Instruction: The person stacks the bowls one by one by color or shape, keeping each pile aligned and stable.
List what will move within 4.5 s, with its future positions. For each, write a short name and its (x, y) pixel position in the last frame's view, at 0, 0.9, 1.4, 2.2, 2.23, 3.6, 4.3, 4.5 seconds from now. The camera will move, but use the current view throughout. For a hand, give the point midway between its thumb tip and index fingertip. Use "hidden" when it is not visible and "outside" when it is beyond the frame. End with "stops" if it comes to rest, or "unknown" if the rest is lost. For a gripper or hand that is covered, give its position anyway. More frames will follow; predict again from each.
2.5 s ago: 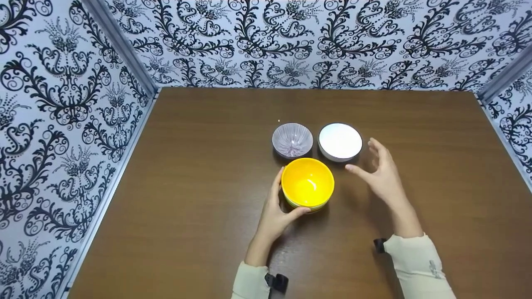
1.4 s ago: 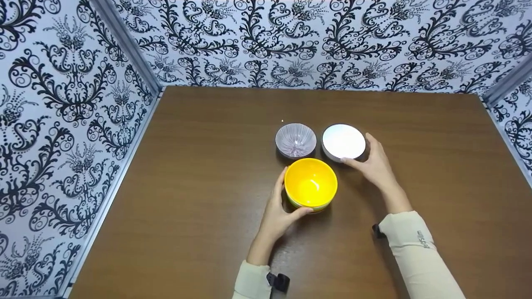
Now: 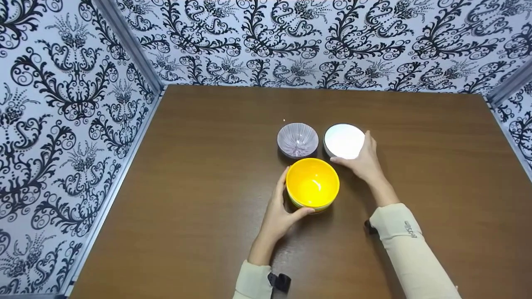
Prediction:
white bowl with dark rim: (345, 143) (347, 142) (352, 141) (344, 146) (343, 147) (320, 171) (314, 177) (314, 178)
right hand: (353, 146) (354, 145) (359, 145) (351, 150) (350, 151) (326, 174) (321, 181) (320, 181)

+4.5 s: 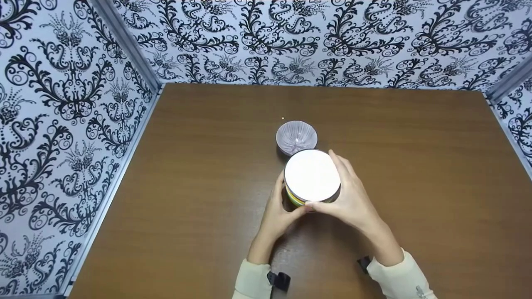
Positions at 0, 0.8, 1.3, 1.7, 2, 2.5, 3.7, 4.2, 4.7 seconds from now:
right hand: (319, 180) (319, 181) (319, 181) (323, 176) (328, 173) (333, 170) (341, 155) (339, 149) (338, 138)

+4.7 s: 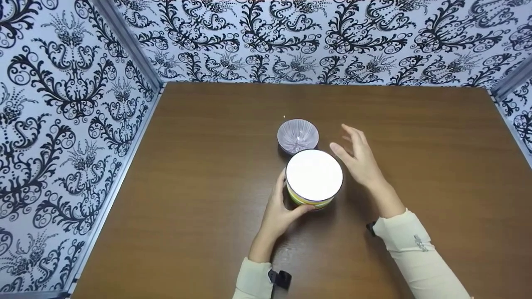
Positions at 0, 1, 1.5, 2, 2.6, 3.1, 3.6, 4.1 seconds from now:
right hand: (339, 137) (328, 134) (325, 137) (322, 139) (318, 140) (315, 139) stops

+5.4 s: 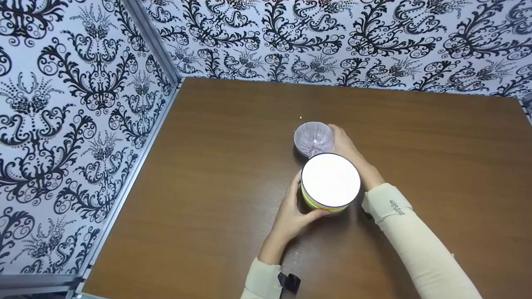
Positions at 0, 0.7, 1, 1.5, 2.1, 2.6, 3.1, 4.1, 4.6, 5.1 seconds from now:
purple striped bowl: (314, 140) (324, 133) (331, 131) (341, 127) (347, 128) (344, 146) (336, 163) (331, 176) stops
right hand: (327, 139) (333, 138) (338, 136) (347, 133) (353, 134) (351, 152) (344, 169) (338, 181) stops

